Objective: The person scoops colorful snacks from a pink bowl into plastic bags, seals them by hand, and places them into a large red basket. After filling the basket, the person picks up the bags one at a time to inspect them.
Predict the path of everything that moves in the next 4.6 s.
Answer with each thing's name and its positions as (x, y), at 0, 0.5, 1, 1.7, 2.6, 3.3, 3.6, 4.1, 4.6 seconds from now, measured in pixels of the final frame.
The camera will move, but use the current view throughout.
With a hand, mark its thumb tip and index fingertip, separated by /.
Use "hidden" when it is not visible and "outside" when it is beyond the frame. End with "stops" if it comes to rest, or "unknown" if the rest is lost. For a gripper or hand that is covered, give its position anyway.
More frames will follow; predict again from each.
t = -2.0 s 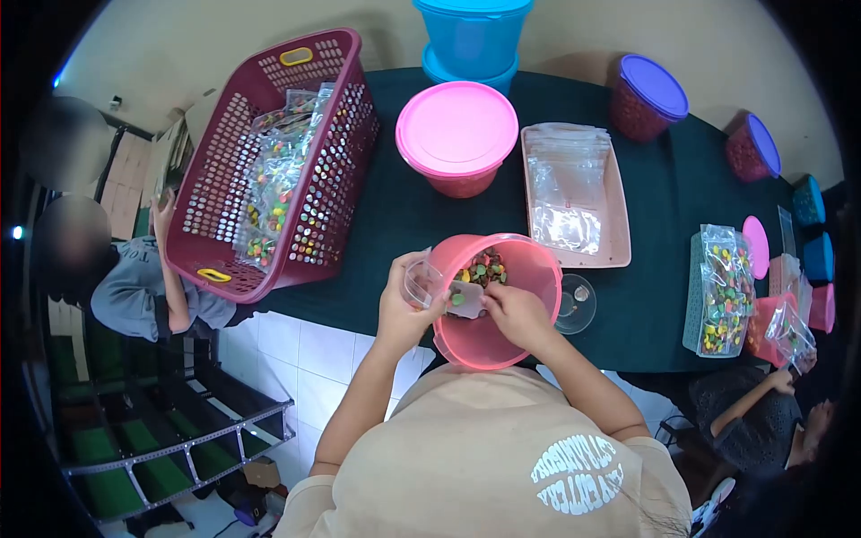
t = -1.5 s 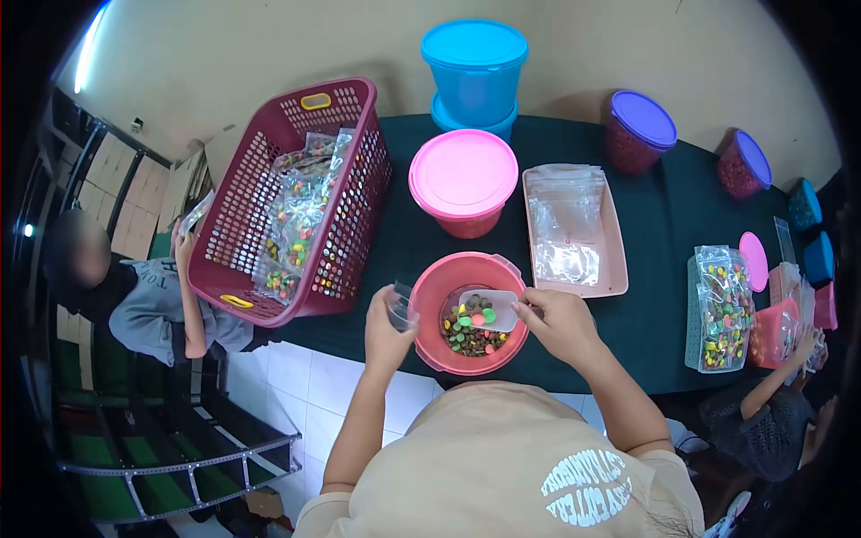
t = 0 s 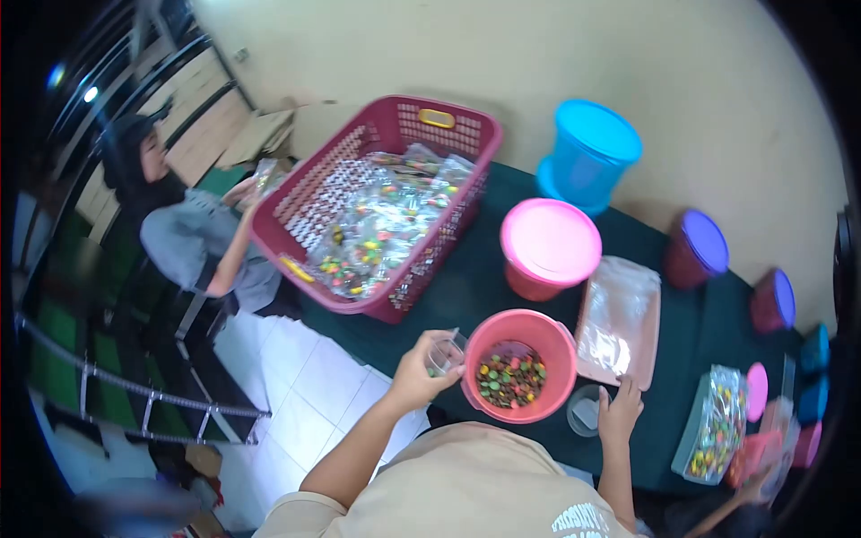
round pink lid: (552, 241) (549, 267) (530, 359) (520, 358) (527, 337) stops
clear zip bag: (445, 355) (420, 357) (467, 347) (448, 379) (459, 409) (437, 398) (433, 396) (430, 376) (475, 352)
left hand: (463, 371)/(451, 336) (433, 374)/(421, 343) (482, 363)/(469, 330) (470, 393)/(449, 364) (448, 387)/(440, 384) (445, 396)/(441, 389) (433, 382)/(429, 378) (414, 358)/(406, 356) (436, 346)/(422, 334)
right hand: (600, 392)/(619, 379) (542, 316)/(546, 305) (520, 422)/(525, 412) (512, 422)/(516, 411) (488, 411)/(490, 402) (444, 403)/(449, 402) (433, 389)/(443, 386) (460, 366)/(465, 365) (502, 345)/(506, 345)

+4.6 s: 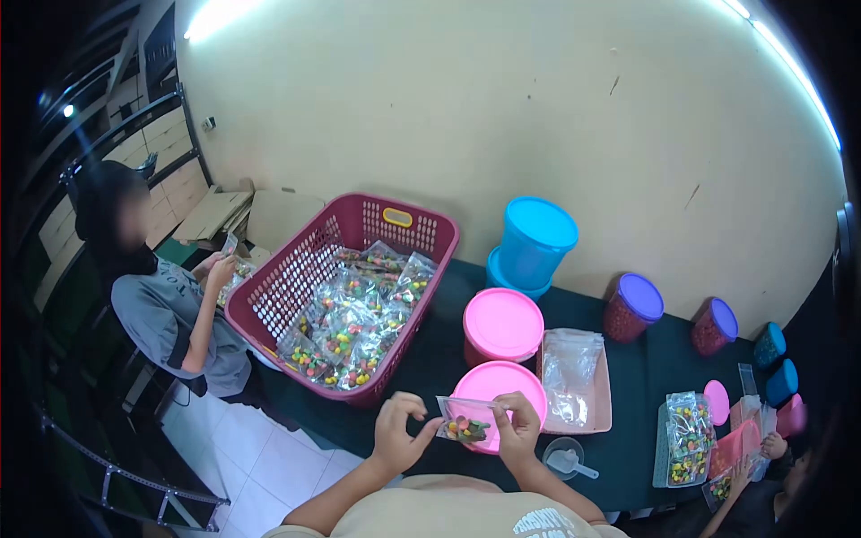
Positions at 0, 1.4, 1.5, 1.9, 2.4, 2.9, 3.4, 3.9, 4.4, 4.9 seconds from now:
clear zip bag: (467, 421) (353, 266) (352, 266) (337, 279) (360, 258) (363, 261) (363, 248) (363, 280) hidden hidden
left hand: (438, 419)/(425, 411) (341, 251)/(342, 255) (338, 246)/(339, 249) (329, 238)/(336, 235) (355, 264)/(361, 270) (355, 260)/(356, 261) (356, 257)/(353, 247) (346, 253)/(333, 219) (318, 383)/(325, 380) (520, 464)/(530, 457)
right hand: (492, 411)/(494, 410) (373, 262)/(374, 268) (376, 260)/(374, 264) (333, 287)/(340, 277) (366, 263)/(374, 260) (376, 258)/(371, 264) (356, 257)/(357, 263) (375, 273)/(399, 266) (552, 417)/(549, 411) (568, 418)/(589, 402)

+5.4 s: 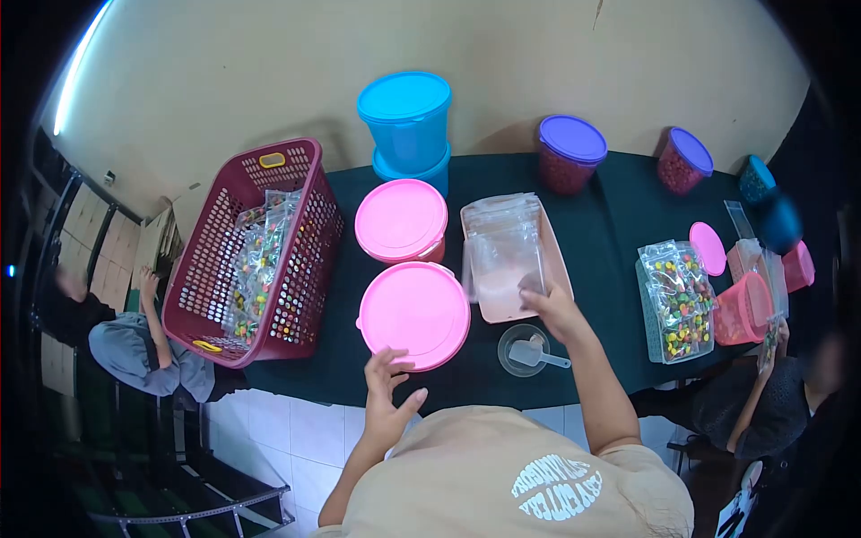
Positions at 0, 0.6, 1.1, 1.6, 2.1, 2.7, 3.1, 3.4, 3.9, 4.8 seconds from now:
pink snack bucket: (417, 363) (417, 363) (417, 363) (417, 363) (417, 363) (417, 363) (417, 363) (417, 363) (417, 363) (455, 340)
translucent plastic scoop: (533, 354) (533, 354) (533, 354) (533, 354) (533, 354) (533, 354) (533, 354) (533, 354) (541, 341) (442, 354)
round pink lid: (414, 315) (414, 315) (414, 315) (414, 315) (407, 314) (400, 291) (403, 215) stops
clear zip bag: (509, 266) (490, 334) (479, 339) (440, 389) (333, 368) (274, 338) (315, 350) (341, 343) (370, 338) (401, 348)
left hand: (429, 394)/(405, 354) (429, 355)/(429, 357) (460, 396)/(468, 355) (460, 412)/(441, 354) (350, 374)/(332, 346) (287, 355)/(273, 309) (327, 362)/(316, 323) (353, 349)/(343, 327) (387, 336)/(371, 314) (419, 354)/(401, 331)
right hand: (522, 294)/(520, 284) (534, 337)/(540, 318) (468, 370)/(465, 355) (435, 396)/(432, 387) (391, 374)/(392, 358) (385, 344)/(388, 337) (403, 258)/(408, 246) (518, 299)/(536, 290) (555, 359)/(566, 358) (456, 360)/(461, 355)

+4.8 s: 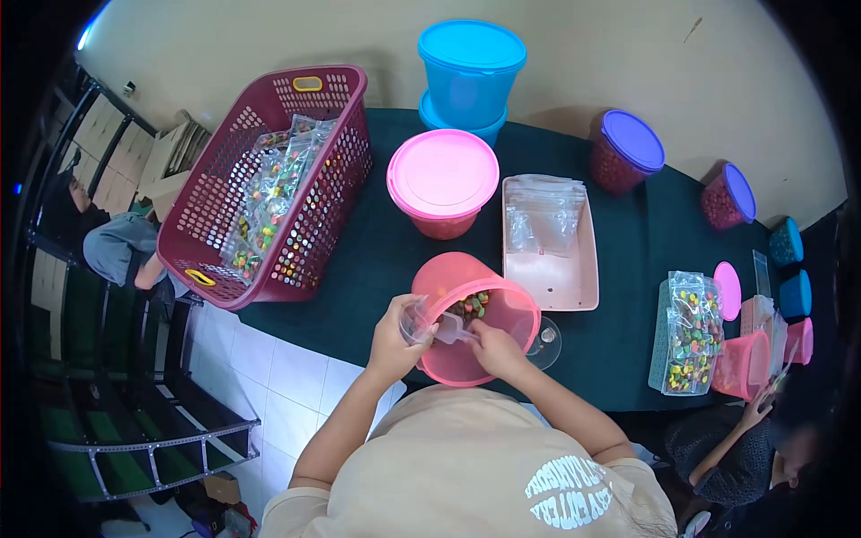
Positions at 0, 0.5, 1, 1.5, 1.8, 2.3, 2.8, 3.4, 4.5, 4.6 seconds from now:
pink snack bucket: (474, 320) (454, 315) (424, 282) stops
translucent plastic scoop: (453, 330) (462, 307) (442, 301) (399, 315) (367, 317) (351, 317) (350, 318) (339, 307) (458, 304) (456, 293)
clear zip bag: (417, 320) (380, 311) (355, 299) (346, 298) (366, 321) (356, 320) (359, 321) (363, 315) (368, 320) (357, 311)
left hand: (436, 330)/(420, 300) (400, 312)/(385, 292) (372, 310)/(356, 281) (363, 324)/(367, 275) (371, 341)/(383, 295) (363, 342)/(368, 300) (373, 343)/(375, 301) (370, 338)/(371, 289) (390, 333)/(367, 297) (375, 316)/(356, 292)
right hand: (468, 340)/(473, 335) (492, 321)/(489, 330) (476, 310)/(471, 323) (432, 321)/(439, 329) (391, 308)/(414, 306) (360, 295)/(371, 292) (365, 305)/(371, 300) (357, 297)/(360, 288) (500, 269)/(513, 262) (490, 273)/(504, 265)

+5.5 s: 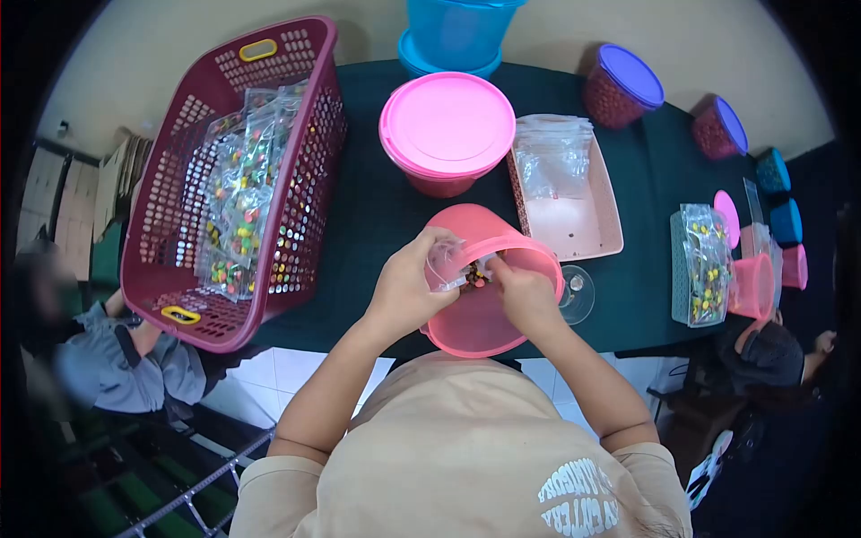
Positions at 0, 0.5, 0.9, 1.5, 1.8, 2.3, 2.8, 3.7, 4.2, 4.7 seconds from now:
pink snack bucket: (490, 282) (496, 286) (500, 288) (458, 284) stops
translucent plastic scoop: (478, 273) (508, 284) (487, 300) (511, 292) (512, 289) (521, 287) (501, 312) (719, 346) (575, 293) (585, 298)
clear zip bag: (445, 264) (469, 269) (473, 264) (395, 313) (385, 334) (414, 319) (438, 322) (492, 362) (432, 333) (358, 347)
left hand: (452, 284)/(452, 241) (476, 292)/(482, 248) (484, 290)/(481, 248) (417, 293)/(398, 277) (405, 318)/(385, 306) (433, 329)/(405, 288) (472, 338)/(465, 279) (514, 340)/(551, 299) (430, 351)/(419, 278) (354, 361)/(348, 294)
right hand: (496, 282)/(492, 269) (522, 296)/(522, 288) (499, 302)/(498, 299) (568, 275)/(568, 275) (568, 272)/(568, 271) (584, 273)/(585, 274) (573, 274)/(579, 271) (797, 317)/(802, 314) (604, 291)/(606, 290) (560, 251)/(566, 233)

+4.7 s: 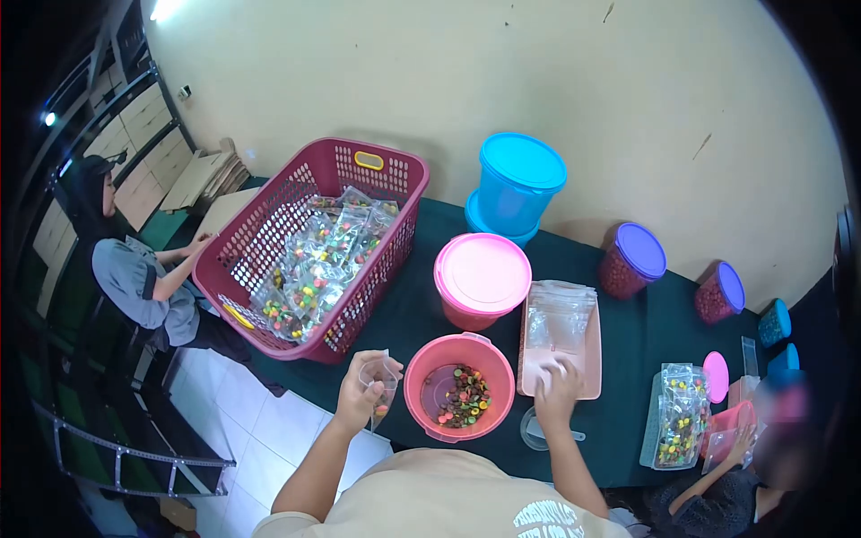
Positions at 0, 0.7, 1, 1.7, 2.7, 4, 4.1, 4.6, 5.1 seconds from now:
round pink lid: (483, 273) (482, 303) (479, 384) (457, 381) (467, 385) stops
clear zip bag: (381, 385) (352, 356) (371, 351) (363, 346) (494, 432) (527, 443) (527, 443) (520, 437) (519, 443)
left hand: (378, 386)/(385, 354) (352, 370)/(370, 341) (368, 366)/(391, 340) (361, 361)/(380, 328) (492, 432)/(484, 414) (523, 440)/(515, 439) (515, 435)/(507, 434) stops
right hand: (538, 382)/(546, 368) (481, 343)/(485, 337) (431, 389)/(439, 386) (406, 378)/(420, 364) (508, 435)/(511, 410) (535, 432)/(535, 427) (539, 432)/(538, 425) (540, 431)/(539, 428) (522, 439)/(524, 431)

